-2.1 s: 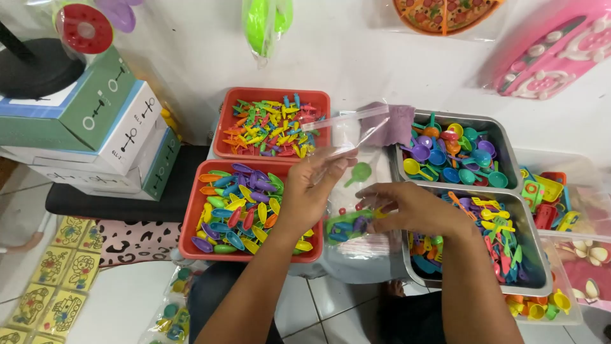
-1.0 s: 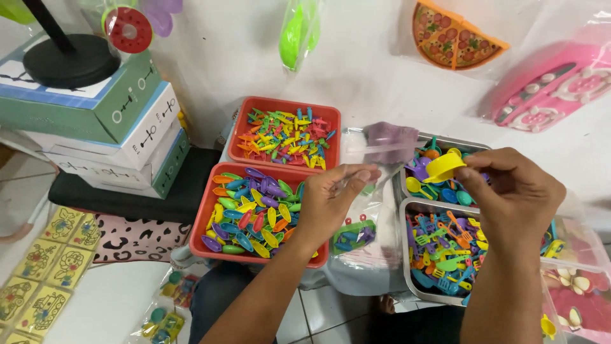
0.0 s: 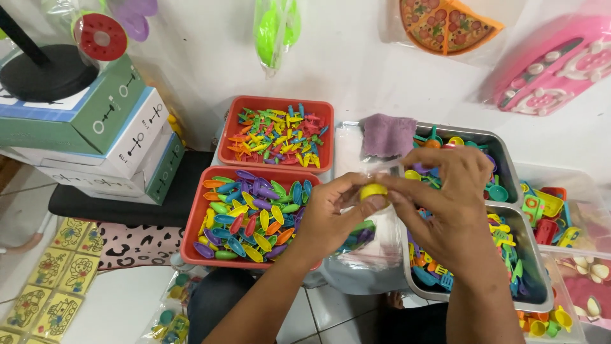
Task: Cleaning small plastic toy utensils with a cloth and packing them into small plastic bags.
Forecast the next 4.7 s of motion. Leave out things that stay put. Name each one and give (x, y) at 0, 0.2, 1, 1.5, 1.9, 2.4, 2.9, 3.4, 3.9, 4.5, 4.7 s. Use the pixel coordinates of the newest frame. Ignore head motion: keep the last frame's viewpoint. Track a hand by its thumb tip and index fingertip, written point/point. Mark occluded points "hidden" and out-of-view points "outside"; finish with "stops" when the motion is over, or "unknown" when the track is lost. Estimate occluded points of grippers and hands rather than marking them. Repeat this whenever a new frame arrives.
clear zip bag of toy utensils: (361, 218) (367, 203) (405, 177) (343, 135) (382, 140) (404, 172) (413, 189) (403, 167) (385, 149) (368, 188) (366, 187)
yellow toy pot: (373, 193) (361, 186) (369, 215) (325, 176) (338, 186) (357, 200) (374, 208) (364, 200) (359, 194) (351, 195) (351, 194)
green toy frying pan: (363, 182) (363, 182) (363, 182) (363, 182) (433, 174) (576, 157) (493, 171) (395, 206) (388, 196) (379, 197) (379, 196)
left hand: (379, 207)/(379, 187) (364, 191)/(371, 168) (383, 235)/(384, 198) (352, 190)/(340, 161) (365, 201)/(356, 170) (369, 217)/(367, 190) (384, 229)/(384, 201) (382, 220)/(380, 195) (365, 192)/(373, 178) (341, 168)/(360, 167) (349, 173)/(351, 167)
right hand: (390, 194)/(380, 177) (391, 192)/(423, 132) (471, 155)/(471, 158) (381, 186)/(373, 173) (367, 184)/(363, 179) (609, 164)/outside (500, 168)/(516, 158) (430, 189)/(430, 153) (399, 192)/(397, 179) (404, 178)/(404, 170) (403, 177)/(405, 169)

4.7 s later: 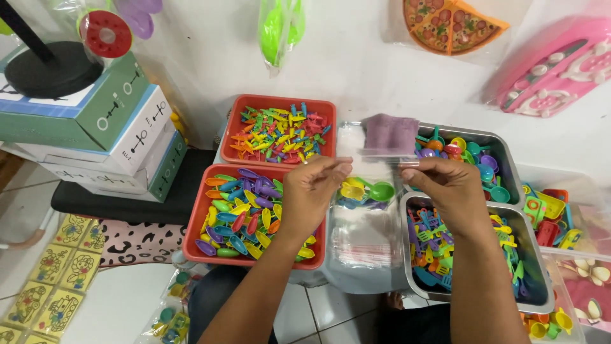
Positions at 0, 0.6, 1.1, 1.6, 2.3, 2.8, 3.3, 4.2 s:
clear zip bag of toy utensils: (368, 183) (371, 184) (395, 194) (377, 164) (351, 177) (358, 176) (355, 174) (348, 170)
yellow toy pot: (352, 190) (356, 187) (379, 199) (358, 169) (334, 168) (342, 180) (343, 179) (335, 165)
green toy frying pan: (380, 192) (386, 188) (415, 201) (393, 164) (364, 165) hidden hidden (361, 161)
left hand: (350, 170)/(352, 163) (349, 165)/(344, 167) (380, 229)/(360, 150) (371, 196)/(367, 173) (346, 180)/(351, 170) (319, 165)/(368, 161) (326, 165)/(373, 156) (343, 171)/(347, 162)
right hand: (405, 174)/(406, 167) (404, 170)/(408, 162) (431, 173)/(443, 166) (483, 154)/(420, 141) (371, 201)/(372, 189) (322, 230)/(341, 155) (324, 238)/(340, 154) (375, 194)/(372, 179)

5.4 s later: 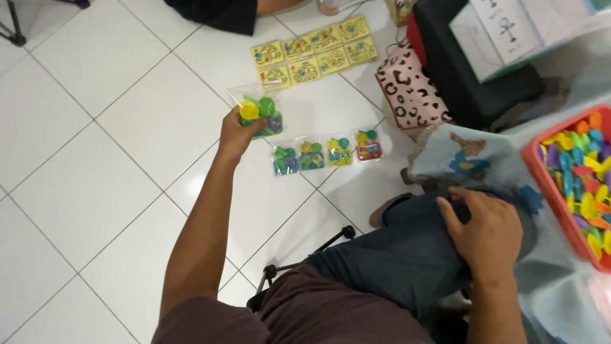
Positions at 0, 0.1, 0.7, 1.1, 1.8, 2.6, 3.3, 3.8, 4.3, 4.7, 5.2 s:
clear zip bag of toy utensils: (259, 112) (249, 134) (242, 177) (238, 176) (241, 176) hidden hidden hidden hidden hidden hidden
yellow toy pot: (249, 111) (241, 132) (234, 175) (230, 170) (236, 171) hidden hidden hidden hidden hidden hidden
green toy frying pan: (265, 106) (255, 129) (245, 172) (242, 169) (247, 172) hidden hidden hidden hidden hidden hidden
left hand: (263, 125)/(259, 112) (256, 145)/(250, 135) (246, 185)/(231, 178) (238, 181)/(224, 173) (278, 155)/(268, 141) (588, 331)/outside unknown
right hand: (445, 201)/(457, 191) (449, 203)/(459, 198) (454, 223)/(459, 214) (449, 221)/(456, 216) (443, 232)/(454, 218) outside outside outside outside outside outside

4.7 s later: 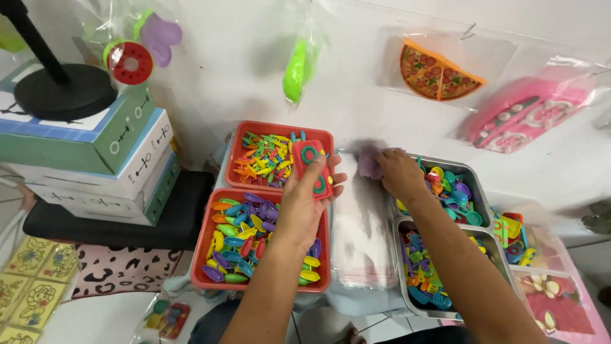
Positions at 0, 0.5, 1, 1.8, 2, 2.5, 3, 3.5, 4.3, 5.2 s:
red toy stove: (313, 169) (334, 181) (373, 204) (379, 208) (367, 205) (385, 221) (366, 213) (350, 206) (354, 205) (364, 230)
purple cloth: (371, 161) (407, 194) (361, 222) (353, 234) (340, 245) (371, 223) (366, 222) (332, 233) (346, 232) (355, 223)
left hand: (319, 159)/(322, 153) (341, 164)/(327, 158) (359, 194)/(381, 175) (366, 202)/(386, 184) (351, 195)/(372, 174) (366, 207)/(388, 184) (388, 210)/(383, 251) (313, 183)/(359, 175) (333, 187)/(370, 179) (350, 195)/(388, 190)
right hand: (388, 175)/(379, 160) (427, 183)/(417, 187) (389, 250)/(386, 219) (386, 252)/(382, 231) (377, 260)/(373, 242) (401, 235)/(403, 216) (395, 234)/(392, 223) (364, 265)/(357, 240) (360, 260)/(361, 234) (379, 249)/(377, 223)

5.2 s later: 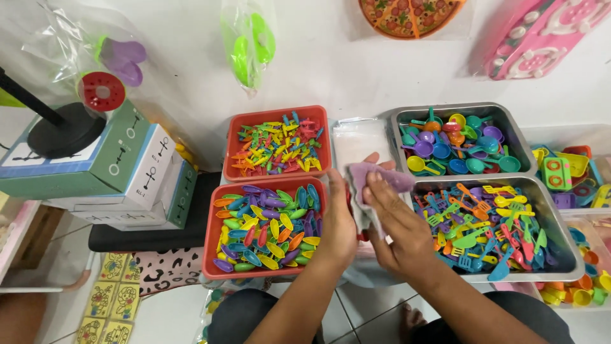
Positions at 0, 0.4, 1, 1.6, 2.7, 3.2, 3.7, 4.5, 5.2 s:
red toy stove: (351, 205) (357, 216) (365, 232) (362, 224) (320, 190) (339, 182) (379, 193) (358, 177) (373, 180)
purple cloth: (376, 191) (365, 204) (382, 201) (382, 191) (343, 217) (375, 199) (418, 188) (373, 204) (384, 203)
left hand: (321, 172)/(373, 154) (316, 168)/(372, 159) (339, 175)/(386, 168) (357, 171)/(380, 165) (271, 175)/(328, 150) (310, 155)/(314, 154) (362, 176)/(373, 190) (345, 174)/(367, 171) (358, 182)/(385, 180)
right hand: (370, 224)/(360, 196) (360, 239)/(350, 206) (369, 226)/(360, 192) (379, 207)/(365, 185) (353, 246)/(333, 211) (401, 180)/(393, 180) (379, 190)/(396, 177) (375, 209)/(363, 187) (388, 200)/(375, 189)

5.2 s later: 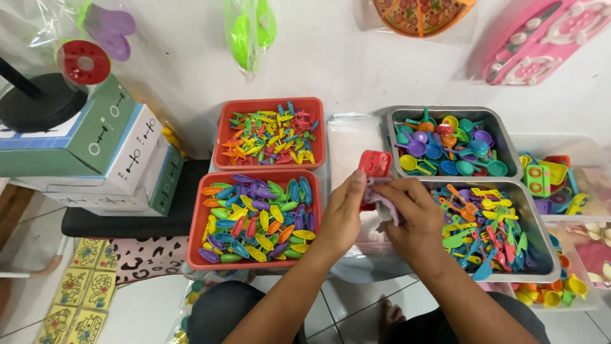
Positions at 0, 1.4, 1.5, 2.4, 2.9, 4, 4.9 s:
purple cloth: (382, 199) (383, 203) (399, 194) (400, 181) (411, 187) (386, 201) (377, 210)
left hand: (357, 177)/(384, 176) (356, 177)/(379, 176) (359, 177)/(383, 173) (358, 174)/(380, 182) (358, 176)/(380, 183) (348, 171)/(367, 178) (342, 173)/(372, 164)
right hand: (386, 196)/(374, 185) (384, 206)/(374, 187) (397, 188)/(388, 176) (403, 189)/(393, 170) (405, 175)/(399, 174) (384, 205)/(375, 192) (369, 212)/(363, 206)

